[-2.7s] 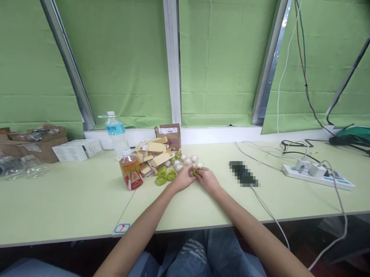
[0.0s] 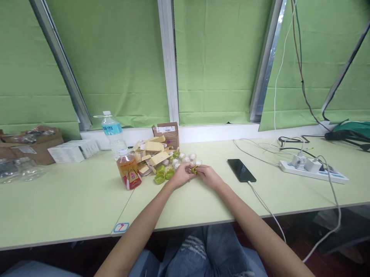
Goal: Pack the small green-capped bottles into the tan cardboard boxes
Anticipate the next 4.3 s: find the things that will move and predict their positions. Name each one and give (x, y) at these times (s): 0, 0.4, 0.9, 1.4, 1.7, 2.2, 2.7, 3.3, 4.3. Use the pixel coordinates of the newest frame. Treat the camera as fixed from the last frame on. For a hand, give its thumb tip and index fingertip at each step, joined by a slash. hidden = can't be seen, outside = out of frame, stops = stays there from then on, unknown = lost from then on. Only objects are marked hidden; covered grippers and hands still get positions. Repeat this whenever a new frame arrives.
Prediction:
right hand: (198, 172)/(194, 176) (197, 173)/(194, 175) (197, 172)/(195, 177) (197, 172)/(197, 165) (198, 173)/(196, 170) (199, 174)/(194, 171) (200, 175)/(193, 173) stops

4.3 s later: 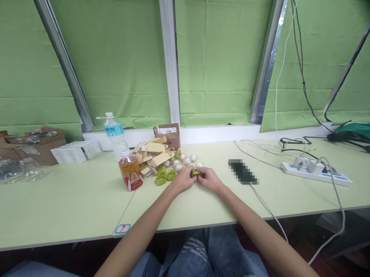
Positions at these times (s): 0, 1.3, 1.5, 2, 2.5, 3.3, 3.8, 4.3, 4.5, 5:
translucent green cap: (196, 173) (197, 173) (196, 173) (197, 172) (197, 173) (198, 172) (198, 168) (200, 169) (207, 163) (212, 163)
left hand: (195, 177)/(193, 177) (195, 177)/(193, 177) (195, 176)/(193, 177) (195, 175)/(194, 176) (194, 176)/(193, 176) (195, 175)/(194, 175) (193, 169)/(199, 166) (197, 171)/(201, 168) (200, 171)/(202, 161) (202, 174)/(203, 171)
right hand: (200, 177)/(192, 177) (200, 177)/(196, 178) (200, 177)/(195, 178) (200, 176)/(195, 177) (199, 177)/(194, 176) (199, 175)/(194, 173) (201, 162)/(198, 167) (202, 164)/(203, 169) (210, 159)/(210, 164) (215, 161)/(214, 161)

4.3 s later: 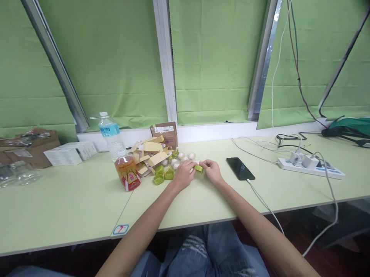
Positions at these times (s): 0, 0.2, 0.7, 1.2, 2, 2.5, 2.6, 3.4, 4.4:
translucent green cap: (198, 168) (205, 161) (210, 161) (207, 162) (204, 164) (201, 164) stops
small round white bottle: (197, 163) (197, 163) (196, 168) (196, 171) (195, 168) (193, 168) (192, 167) (189, 159) (195, 162)
left hand: (195, 169)/(199, 166) (198, 169)/(199, 159) (200, 172)/(201, 169) (201, 177)/(200, 169) (198, 176)/(195, 164) (198, 174)/(194, 166) (198, 173)/(193, 166) (195, 162)/(191, 156) (198, 162)/(193, 161)
right hand: (200, 162)/(201, 167) (207, 157)/(208, 162) (213, 159)/(212, 159) (210, 159)/(210, 161) (205, 160)/(206, 163) (202, 159)/(204, 163) (202, 159)/(204, 164) (204, 159)/(206, 162) (200, 160)/(200, 160)

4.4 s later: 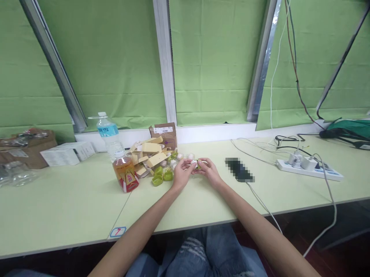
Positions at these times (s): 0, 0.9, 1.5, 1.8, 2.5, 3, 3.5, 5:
translucent green cap: (199, 164) (198, 167) (197, 167) (197, 167) (197, 168) (197, 169) (196, 169) (187, 159)
left hand: (197, 163)/(192, 162) (197, 165)/(196, 162) (199, 166)/(196, 164) (200, 166)/(195, 163) (200, 167)/(194, 168) (200, 167)/(194, 168) (198, 167)/(196, 168) (190, 166)/(187, 154)

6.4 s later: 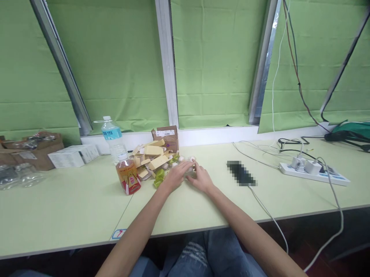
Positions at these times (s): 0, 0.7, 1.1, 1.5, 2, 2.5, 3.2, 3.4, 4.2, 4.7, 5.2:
translucent green cap: hidden (193, 169) (193, 168) (194, 168) (190, 164) (190, 163) (186, 163) (188, 163) (191, 167) (192, 168) (194, 170)
left hand: (182, 175)/(196, 164) (196, 172)/(193, 165) (196, 170)/(193, 166) (197, 171)/(194, 167) (191, 164)/(188, 161) (191, 163)/(187, 161) (189, 162)/(186, 160) (190, 163)/(187, 161) (193, 168)/(192, 164) (194, 170)/(193, 166) (195, 171)/(194, 169)
right hand: (188, 177)/(192, 160) (192, 178)/(196, 160) (193, 180)/(194, 164) (191, 182)/(195, 166) (194, 179)/(196, 165) (192, 176)/(195, 162) (189, 178)/(191, 162) (187, 176)/(187, 161) (191, 177)/(192, 160) (191, 177)/(190, 166) (192, 177)/(191, 170)

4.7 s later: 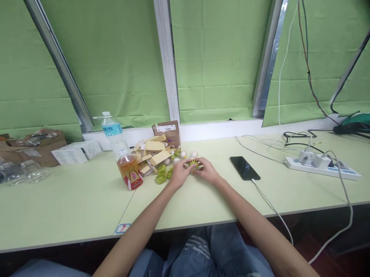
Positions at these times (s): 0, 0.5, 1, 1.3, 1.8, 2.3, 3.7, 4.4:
tan cardboard box: (160, 157) (160, 157) (160, 157) (164, 154) (165, 155) (180, 148) (202, 167) (205, 171)
left hand: (196, 165)/(194, 161) (197, 166)/(196, 164) (193, 163)/(193, 159) (170, 158)/(169, 150) (165, 160)/(165, 152) (180, 152)/(171, 145) (204, 172)/(192, 150) (196, 163)/(192, 154)
right hand: (193, 172)/(191, 161) (193, 172)/(193, 165) (193, 172)/(194, 167) (196, 170)/(200, 165) (196, 170)/(200, 164) (197, 164)/(197, 157) (205, 150)/(192, 156) (199, 156)/(194, 165)

